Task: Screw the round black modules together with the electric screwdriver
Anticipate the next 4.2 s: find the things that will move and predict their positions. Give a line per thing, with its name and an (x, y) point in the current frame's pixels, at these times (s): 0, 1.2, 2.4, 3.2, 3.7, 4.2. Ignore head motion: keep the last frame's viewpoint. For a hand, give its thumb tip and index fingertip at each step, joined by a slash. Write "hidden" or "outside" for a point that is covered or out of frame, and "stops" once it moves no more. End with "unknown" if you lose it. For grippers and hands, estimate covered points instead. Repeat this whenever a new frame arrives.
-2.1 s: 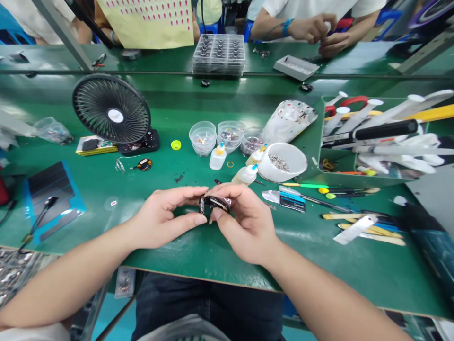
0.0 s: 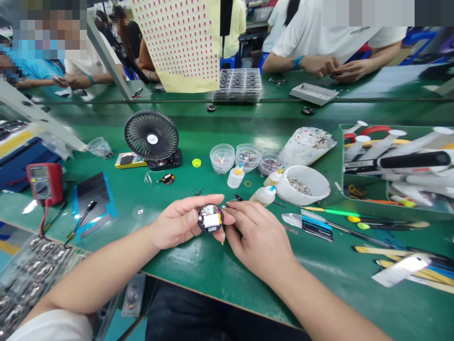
round black module with silver-white center: (210, 218) (219, 216) (217, 219) (216, 215) (218, 227) (218, 222)
left hand: (197, 215)/(222, 199) (222, 237)/(230, 198) (220, 238)/(230, 199) (215, 235)/(228, 200) (217, 243)/(231, 216) (219, 236)/(230, 215)
right hand: (230, 217)/(223, 212) (225, 228)/(224, 223) (225, 226)/(221, 224) (233, 225)/(228, 220) (226, 232)/(224, 233) (230, 233)/(225, 235)

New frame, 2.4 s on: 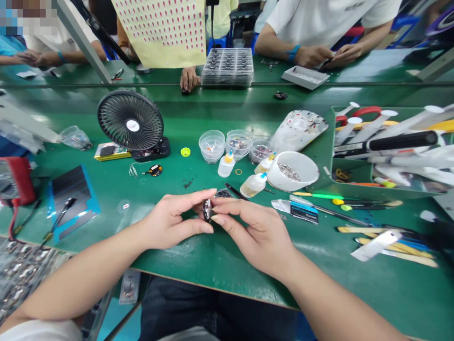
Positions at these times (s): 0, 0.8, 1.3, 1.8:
left hand: (210, 228)/(220, 188) (204, 226)/(217, 189) (207, 233)/(222, 205) (209, 226)/(221, 204)
right hand: (215, 216)/(211, 214) (224, 214)/(218, 210) (216, 222)/(214, 223) (220, 223)/(216, 225)

